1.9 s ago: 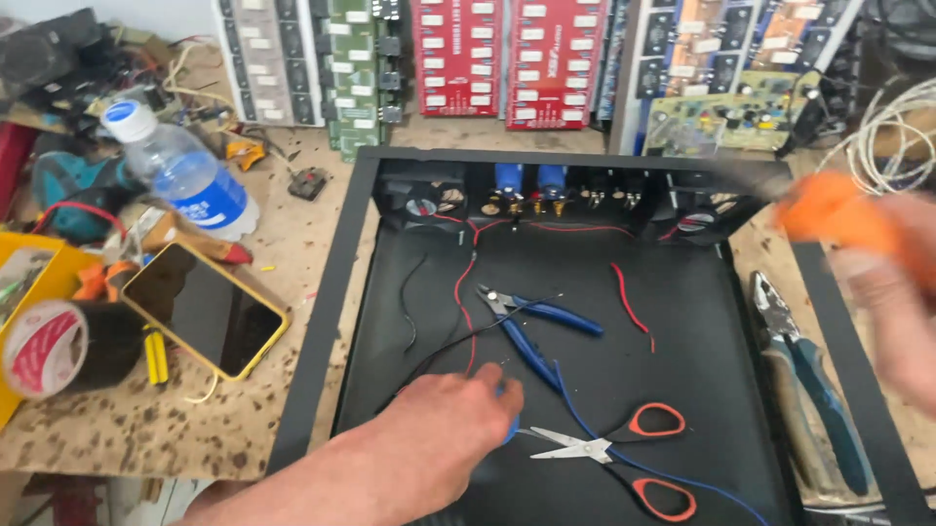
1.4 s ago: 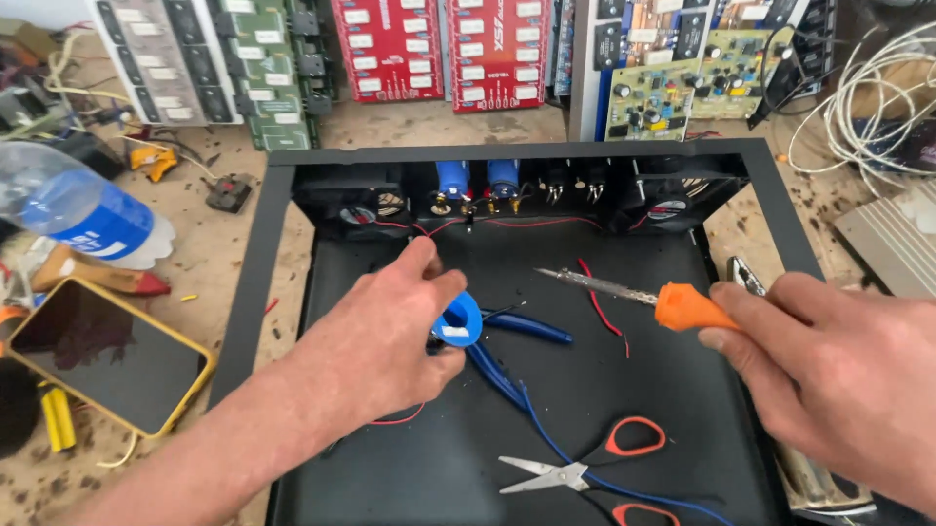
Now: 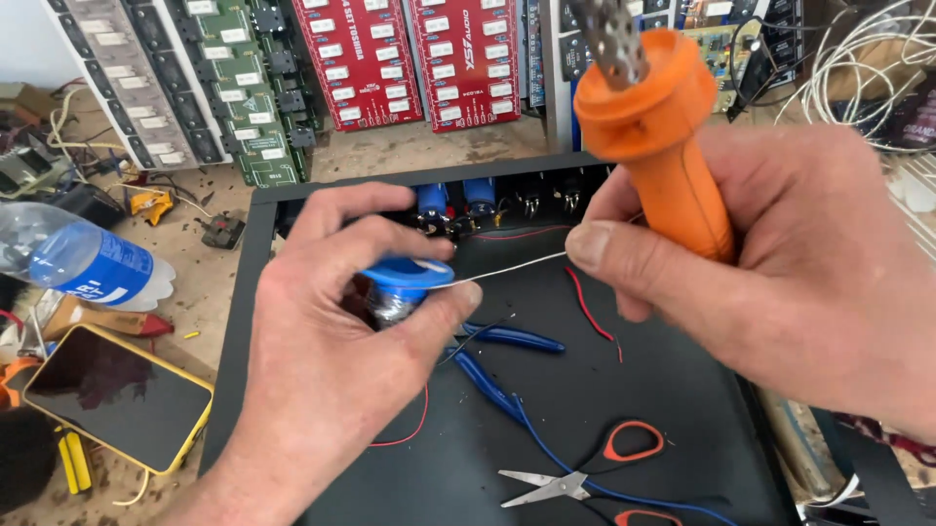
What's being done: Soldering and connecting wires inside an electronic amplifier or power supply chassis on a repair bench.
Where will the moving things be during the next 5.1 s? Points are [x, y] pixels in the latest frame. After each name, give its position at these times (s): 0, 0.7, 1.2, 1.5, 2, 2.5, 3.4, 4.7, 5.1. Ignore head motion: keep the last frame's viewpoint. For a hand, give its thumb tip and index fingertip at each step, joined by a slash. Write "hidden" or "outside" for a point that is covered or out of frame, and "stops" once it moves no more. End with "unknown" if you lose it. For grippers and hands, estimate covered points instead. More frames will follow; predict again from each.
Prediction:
blue spool of solder wire: [399, 289] [384, 323] [402, 367] [411, 380] [406, 371] [397, 372] [396, 343] hidden hidden
orange-handled soldering iron: [651, 117] [632, 145] [648, 116] [651, 145] [677, 244] [675, 296] [649, 327] [636, 322] [634, 323]
left hand: [467, 292]/[452, 269] [459, 304]/[441, 266] [464, 335]/[442, 321] [454, 349]/[467, 338] [419, 361]/[441, 342] [401, 370]/[408, 347] [380, 369]/[401, 348] [385, 341]/[401, 336] [411, 324]/[401, 350]
right hand: [571, 251]/[596, 291] [589, 250]/[607, 294] [598, 215]/[613, 250] [609, 231]/[625, 271] [678, 310]/[720, 311] [692, 314]/[701, 267] [680, 346]/[674, 305] [673, 325]/[656, 310] [670, 324]/[656, 315]

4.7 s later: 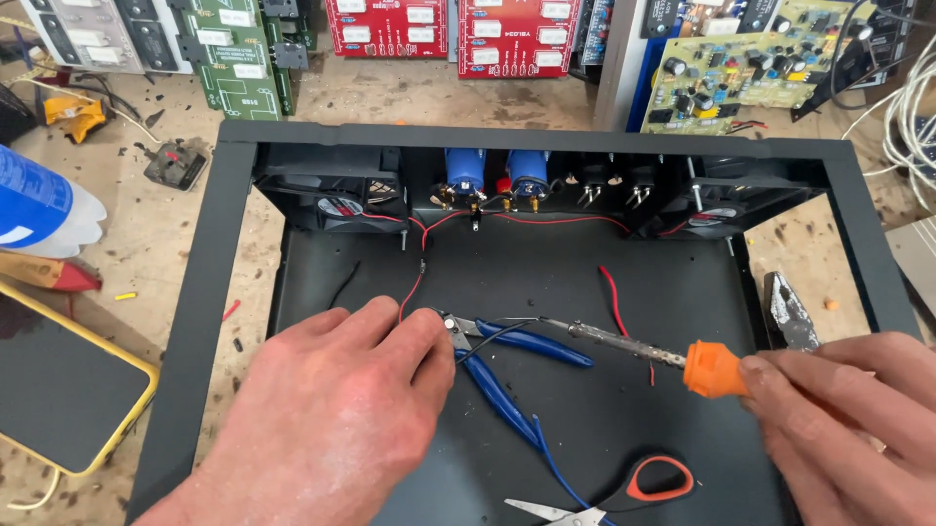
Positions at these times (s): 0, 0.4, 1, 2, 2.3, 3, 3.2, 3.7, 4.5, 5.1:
left hand: [394, 358]/[415, 353] [431, 341]/[415, 372] [438, 341]/[411, 380] [442, 342]/[416, 379] [439, 341]/[418, 376] [451, 337]/[428, 365] [441, 338]/[424, 367] [441, 346]/[433, 366] [465, 342]/[445, 368] [473, 336]/[452, 363]
right hand: [760, 382]/[746, 362] [758, 379]/[742, 367] [754, 387]/[741, 364] [755, 380]/[741, 368] [759, 383]/[743, 369] [755, 380]/[746, 367] [752, 379]/[746, 366] [743, 402]/[737, 373] [746, 390]/[739, 373] [745, 394]/[744, 371]

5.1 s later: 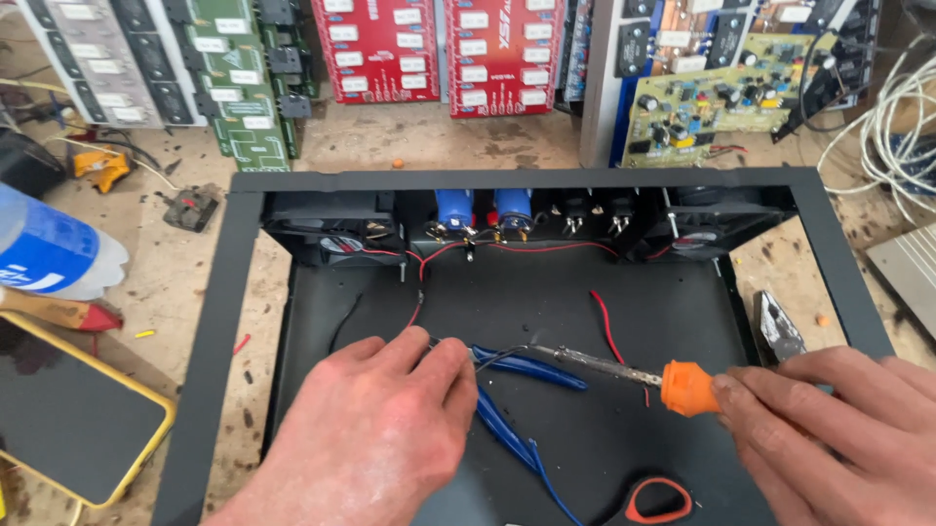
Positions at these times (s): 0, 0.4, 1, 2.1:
left hand: [462, 363]/[443, 390] [439, 379]/[441, 400] [454, 375]/[446, 403] [472, 370]/[450, 411]

